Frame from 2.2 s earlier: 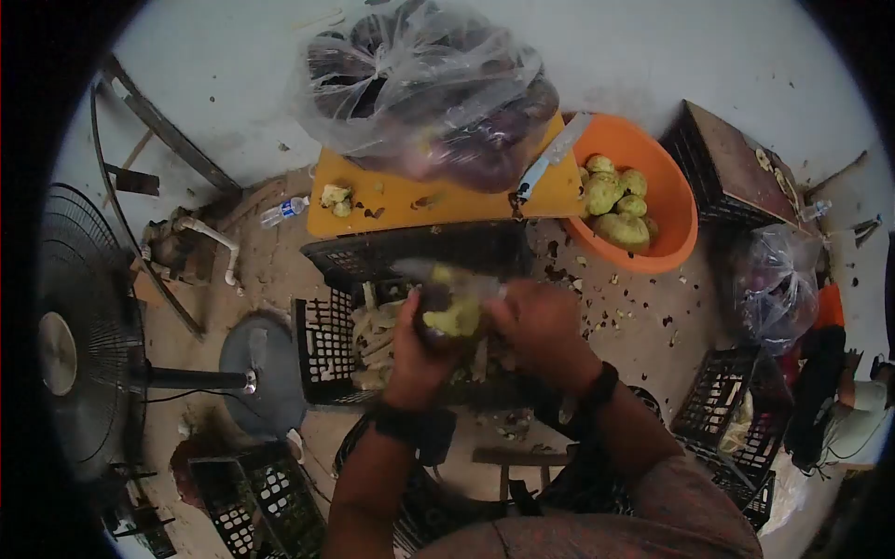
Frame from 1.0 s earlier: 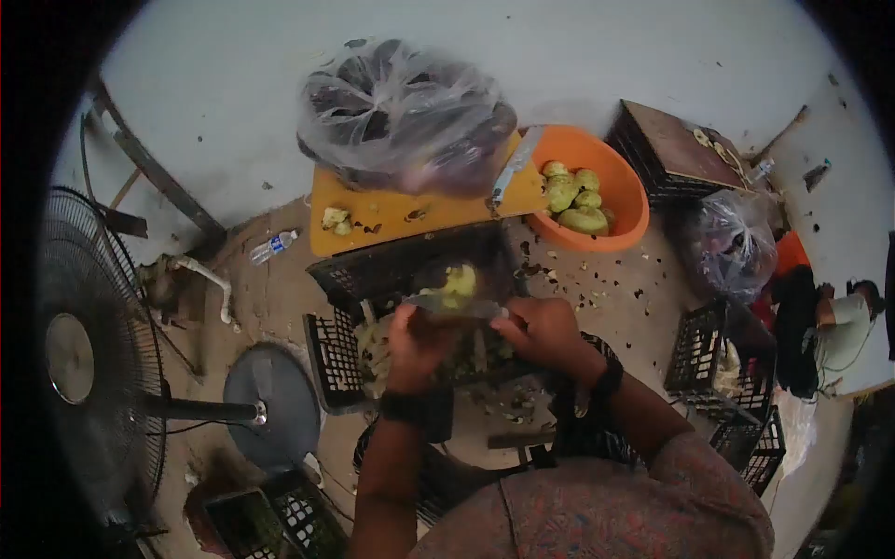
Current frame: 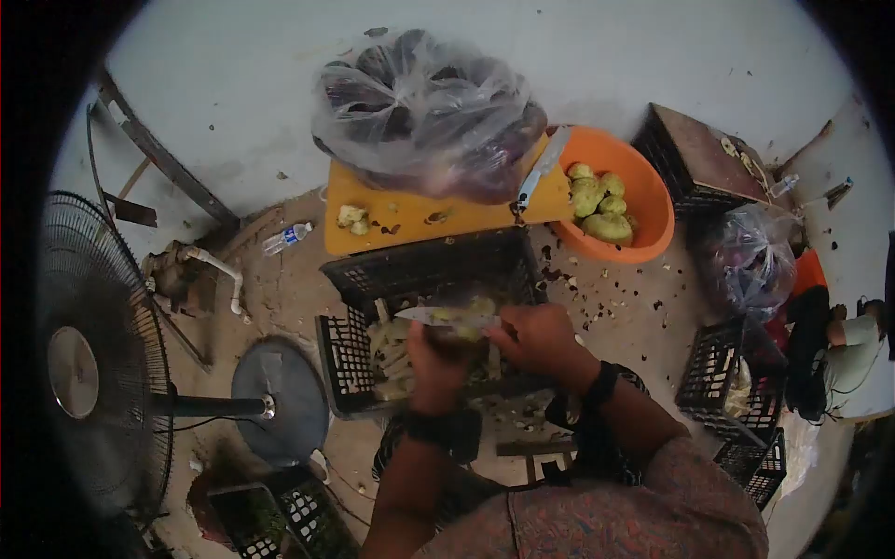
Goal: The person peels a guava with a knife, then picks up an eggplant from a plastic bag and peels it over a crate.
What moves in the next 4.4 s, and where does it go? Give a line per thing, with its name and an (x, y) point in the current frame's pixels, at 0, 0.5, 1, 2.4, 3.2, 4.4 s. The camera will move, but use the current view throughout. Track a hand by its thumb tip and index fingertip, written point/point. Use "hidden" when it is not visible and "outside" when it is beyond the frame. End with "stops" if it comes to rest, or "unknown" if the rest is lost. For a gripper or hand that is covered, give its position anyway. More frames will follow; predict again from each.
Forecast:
pointed steel kitchen knife: (464, 319) (473, 315) (473, 313) (480, 310) (488, 300) (480, 316)
left hand: (407, 313)/(445, 299) (428, 296)/(461, 289) (430, 295)/(454, 291) (427, 310)/(447, 296) (417, 302)/(433, 285) (440, 299)/(447, 283)
right hand: (488, 335)/(510, 332) (500, 329)/(519, 328) (495, 325)/(514, 325) (502, 324)/(519, 327) (513, 318)/(530, 319) (504, 331)/(524, 330)

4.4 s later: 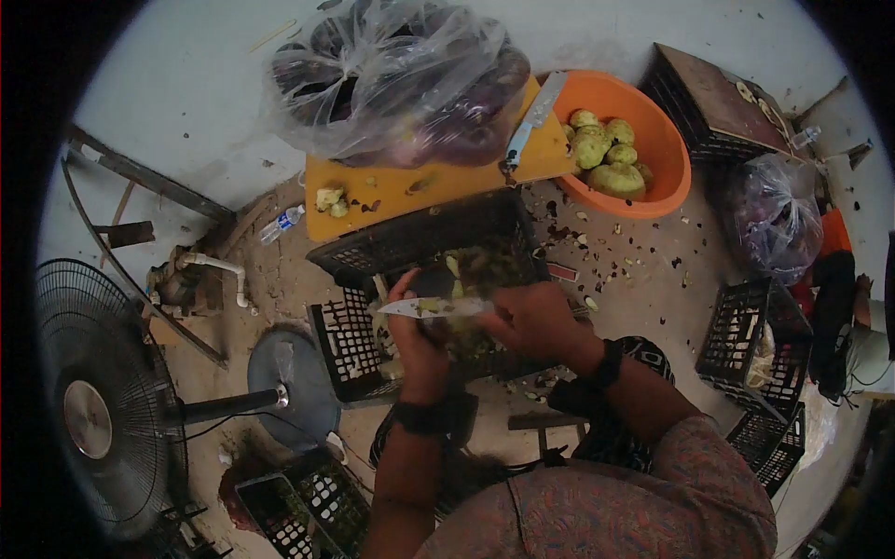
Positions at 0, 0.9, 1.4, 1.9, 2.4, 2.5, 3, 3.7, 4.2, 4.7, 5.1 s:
partly peeled purple eggplant: (443, 306) (449, 313) (426, 309) (448, 299) (442, 299) (442, 298) (444, 298) (431, 312) (436, 310) (426, 314) (436, 301)
pointed steel kitchen knife: (453, 307) (457, 297) (462, 293) (456, 312) (451, 319) (452, 318) (451, 319) (455, 305) (451, 300) (475, 271) (454, 317)
left hand: (406, 292)/(414, 272) (409, 300)/(415, 273) (384, 298)/(416, 276) (400, 294)/(427, 278) (394, 295)/(417, 276) (394, 294)/(420, 276) (397, 297)/(422, 278) (385, 308)/(413, 286) (388, 306)/(412, 277) (378, 312)/(404, 277) (386, 300)/(426, 274)
right hand: (480, 324)/(506, 319) (484, 313)/(509, 313) (488, 311)/(511, 309) (484, 327)/(507, 323) (480, 332)/(503, 324) (479, 331)/(503, 324) (480, 331)/(506, 326) (483, 323)/(507, 318) (481, 321)/(506, 318) (501, 293)/(524, 298) (482, 333)/(505, 324)

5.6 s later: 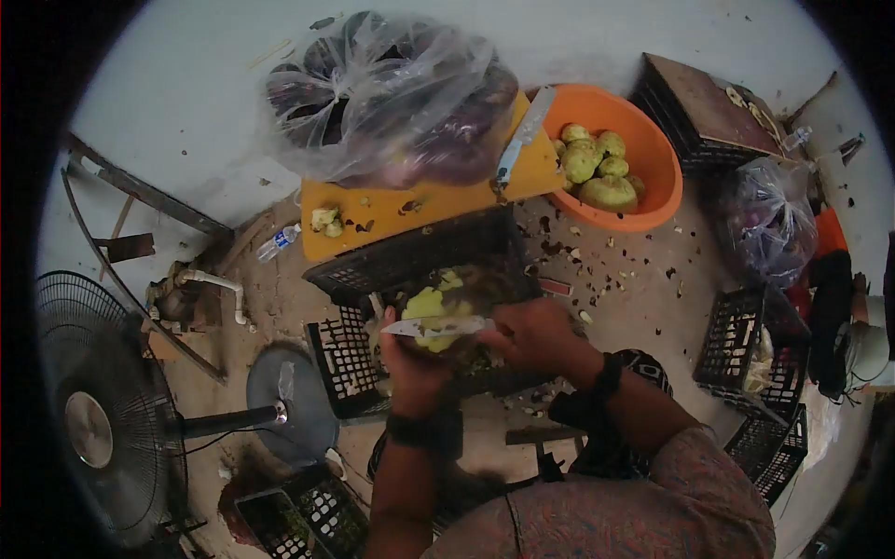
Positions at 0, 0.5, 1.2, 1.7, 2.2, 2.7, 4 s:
partly peeled purple eggplant: (435, 319) (429, 331) (435, 325) (436, 323) (440, 328) (414, 334) (441, 318)
pointed steel kitchen knife: (453, 326) (460, 312) (452, 320) (448, 315) (456, 310) (480, 279) (454, 338)
left hand: (383, 311)/(430, 289) (380, 315)/(424, 295) (386, 323)/(416, 300) (390, 324)/(408, 293) (400, 331)/(414, 297) (354, 353)/(395, 303) (390, 309)/(437, 291)
right hand: (480, 340)/(504, 336) (488, 328)/(512, 322) (480, 336)/(502, 334) (476, 333)/(501, 330) (483, 327)/(506, 327) (507, 301)/(530, 307) (485, 349)/(509, 339)

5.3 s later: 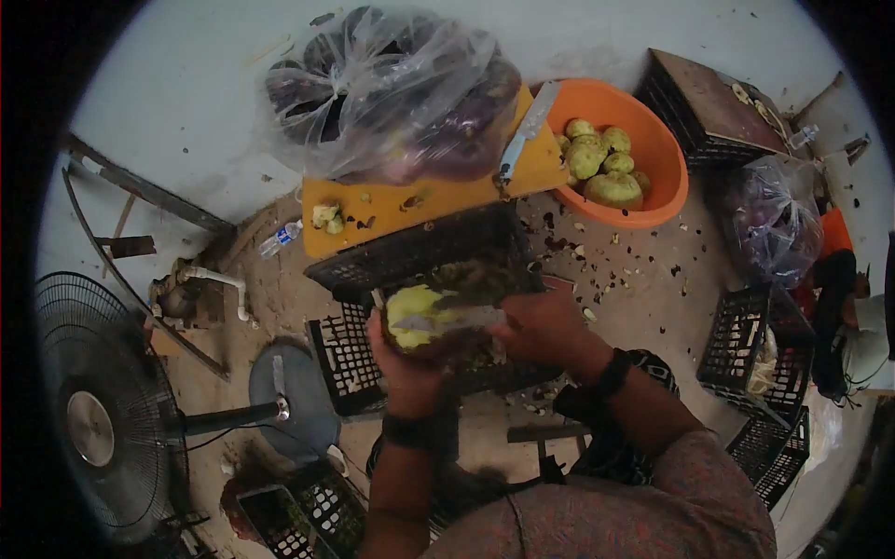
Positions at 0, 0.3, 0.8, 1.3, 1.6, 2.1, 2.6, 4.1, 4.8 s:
partly peeled purple eggplant: (420, 320) (423, 321) (417, 324) (421, 329) (423, 325) (445, 322) (455, 318) (425, 302) (423, 304)
pointed steel kitchen knife: (463, 319) (452, 320) (458, 312) (470, 288) (459, 279) (459, 267) (472, 274) (438, 285) (454, 284)
left hand: (375, 311)/(424, 288) (374, 320)/(417, 297) (367, 324)/(407, 292) (373, 322)/(415, 293) (367, 320)/(409, 292) (399, 309)/(443, 289) (413, 308)/(454, 287) (390, 306)/(419, 279) (387, 305)/(417, 279)
right hand: (493, 333)/(517, 324) (479, 338)/(504, 331) (484, 330)/(509, 326) (494, 309)/(521, 312) (491, 303)/(512, 315) (480, 314)/(492, 292) (499, 313)/(503, 287) (468, 319)/(488, 319) (487, 312)/(499, 291)

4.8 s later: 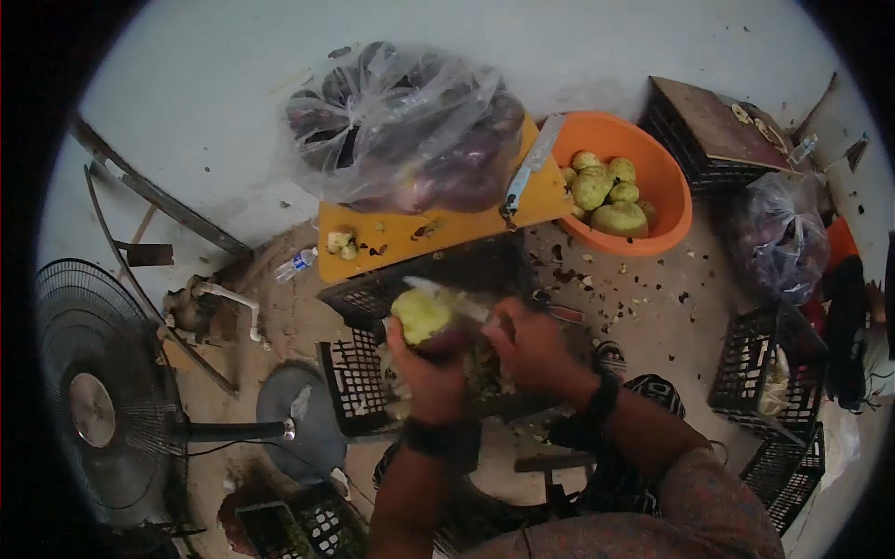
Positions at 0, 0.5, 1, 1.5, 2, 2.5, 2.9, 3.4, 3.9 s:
partly peeled purple eggplant: (428, 323) (434, 316) (417, 307) (437, 299) (445, 318) (438, 304) (442, 305) (442, 318) (450, 310)
pointed steel kitchen knife: (457, 303) (493, 312) (493, 328) (463, 298) (456, 284) (436, 312) (441, 305) (462, 293) (449, 317)
left hand: (393, 322)/(423, 299) (392, 316)/(423, 289) (377, 308)/(401, 282) (401, 306)/(430, 284) (414, 312)/(441, 293) (410, 315)/(428, 292) (418, 317)/(438, 292) (419, 321)/(442, 294) (427, 325)/(444, 300)
right hand: (488, 331)/(501, 312) (524, 338)/(529, 320) (524, 345)/(534, 329) (496, 331)/(502, 319) (482, 314)/(499, 315) (465, 336)/(482, 334) (471, 333)/(485, 335) (492, 323)/(503, 321) (484, 344)/(495, 339)

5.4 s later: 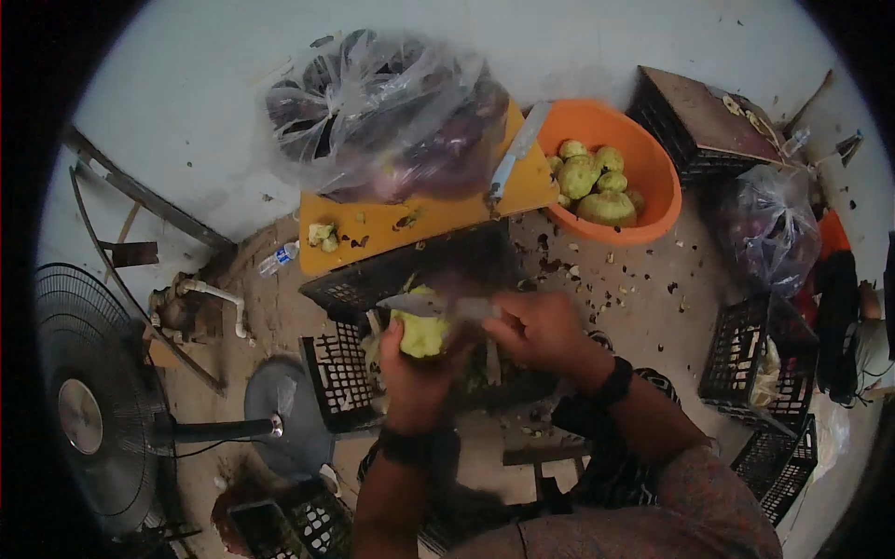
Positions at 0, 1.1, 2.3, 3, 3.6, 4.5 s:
pointed steel kitchen knife: (450, 307) (445, 324) (443, 323) (453, 319) (447, 326) (451, 326)
left hand: (392, 320)/(426, 292) (377, 318)/(415, 300) (383, 323)/(417, 304) (385, 327)/(420, 308) (404, 336)/(412, 301) (395, 338)/(397, 293)
right hand: (487, 327)/(502, 320) (483, 342)/(497, 332) (483, 337)/(503, 330) (491, 337)/(509, 327) (491, 340)/(508, 329) (495, 339)/(517, 332)

